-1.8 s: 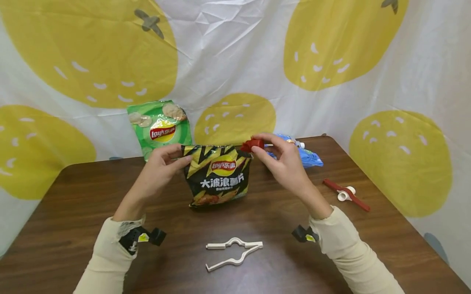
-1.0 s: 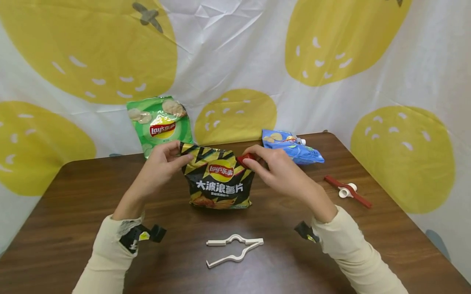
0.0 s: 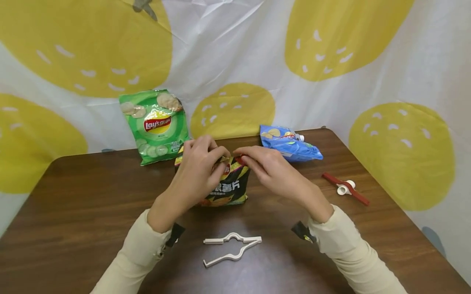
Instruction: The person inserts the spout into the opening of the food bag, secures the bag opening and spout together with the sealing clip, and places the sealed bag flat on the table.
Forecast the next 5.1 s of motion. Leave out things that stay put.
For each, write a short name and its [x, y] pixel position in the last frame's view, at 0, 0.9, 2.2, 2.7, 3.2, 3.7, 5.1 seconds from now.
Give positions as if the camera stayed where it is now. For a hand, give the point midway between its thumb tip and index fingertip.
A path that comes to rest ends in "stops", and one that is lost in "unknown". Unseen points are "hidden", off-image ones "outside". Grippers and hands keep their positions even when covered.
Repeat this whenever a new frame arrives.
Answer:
white sealing clip: [233, 247] [233, 247] [233, 247] [233, 247] [233, 247] [233, 249] [248, 170]
left hand: [230, 160] [228, 153] [240, 160] stops
right hand: [241, 156] [238, 166] [240, 151] [243, 148] [239, 217] [246, 253] [262, 178]

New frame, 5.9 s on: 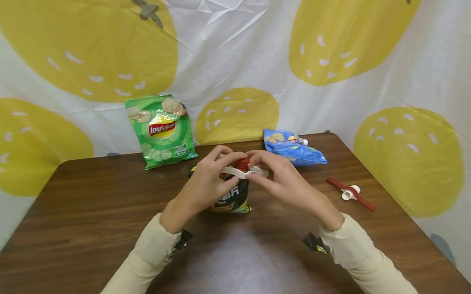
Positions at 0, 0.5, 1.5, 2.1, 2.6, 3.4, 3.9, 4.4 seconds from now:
black and yellow chip bag: [231, 194] [229, 197] [224, 200] [232, 203] [232, 202] [226, 213] stops
red spout with cap: [242, 164] [242, 164] [247, 168] [255, 175] [257, 175] [252, 180] stops
white sealing clip: [243, 173] [241, 172] [239, 171] [241, 173] [241, 174] [236, 179] [244, 180] [242, 180]
left hand: [246, 165] [245, 164] [233, 168] [239, 172] [239, 176] [234, 182] [233, 174] [210, 197]
right hand: [250, 171] [245, 163] [241, 168] [242, 174] [244, 175] [237, 181] [247, 183] [245, 183]

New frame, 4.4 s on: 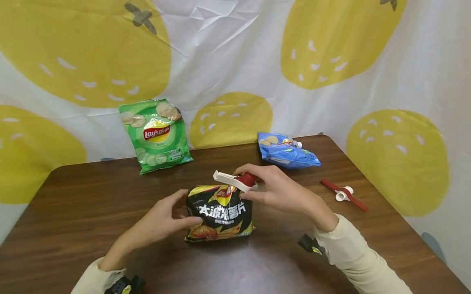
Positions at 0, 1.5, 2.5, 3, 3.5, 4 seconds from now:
black and yellow chip bag: [220, 212] [215, 196] [227, 161] stops
red spout with cap: [247, 180] [238, 160] [241, 130] stops
white sealing clip: [235, 182] [232, 165] [239, 134] stops
left hand: [205, 200] [205, 192] [216, 153] [209, 157] [188, 171] [143, 159]
right hand: [239, 185] [240, 199] [246, 156] [250, 155] [220, 159] [186, 150]

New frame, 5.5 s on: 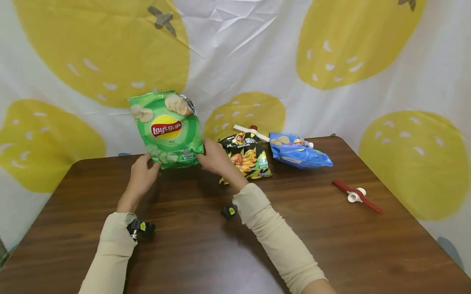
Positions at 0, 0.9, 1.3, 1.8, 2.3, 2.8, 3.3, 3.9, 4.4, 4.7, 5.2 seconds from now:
green chip bag: [167, 131] [215, 180] [233, 187] [236, 188] [236, 190] [235, 190] [236, 190] [236, 190] [235, 180] [232, 177] [229, 173]
red sealing clip: [358, 194] [358, 194] [358, 194] [358, 194] [358, 194] [346, 192] [349, 197] [314, 185] [260, 182] [259, 176] [244, 193]
white spout with cap: [356, 196] [356, 196] [356, 196] [356, 196] [355, 197] [353, 198] [339, 194] [321, 188] [269, 187] [264, 188] [254, 191]
left hand: [168, 159] [202, 213] [218, 221] [218, 222] [219, 222] [219, 222] [219, 221] [215, 205] [223, 192] [215, 177] [239, 190]
right hand: [204, 150] [252, 207] [266, 210] [271, 210] [326, 179] [345, 192] [344, 195] [310, 187] [261, 189] [259, 181] [243, 194]

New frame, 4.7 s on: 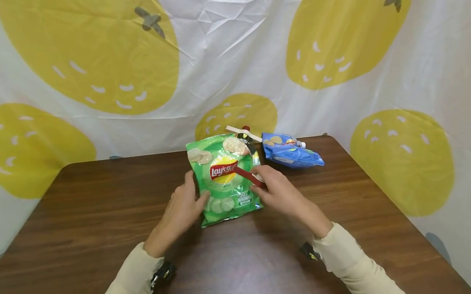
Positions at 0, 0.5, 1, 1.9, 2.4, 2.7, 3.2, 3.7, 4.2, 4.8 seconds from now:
red sealing clip: [249, 177] [233, 194] [226, 194] [234, 191] [232, 204] [230, 206] [231, 217] [238, 233] stops
white spout with cap: [255, 189] [245, 192] [242, 194] [246, 182] [243, 194] [241, 200] [237, 212] [251, 187] [248, 188] [247, 186]
left hand: [207, 179] [231, 192] [228, 193] [231, 193] [227, 216] [225, 219] [229, 229] [222, 219] [206, 180] [207, 177]
right hand: [251, 181] [235, 196] [235, 195] [242, 182] [240, 193] [239, 198] [236, 206] [249, 183] [249, 180] [246, 178]

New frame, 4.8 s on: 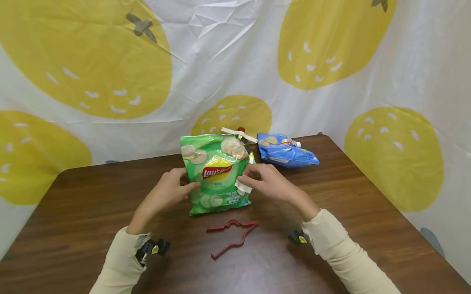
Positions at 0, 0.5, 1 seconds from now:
green chip bag: [216, 174] [209, 176] [208, 182]
white spout with cap: [244, 186] [242, 184] [250, 161]
left hand: [204, 178] [193, 149] [190, 162]
right hand: [243, 178] [241, 180] [251, 158]

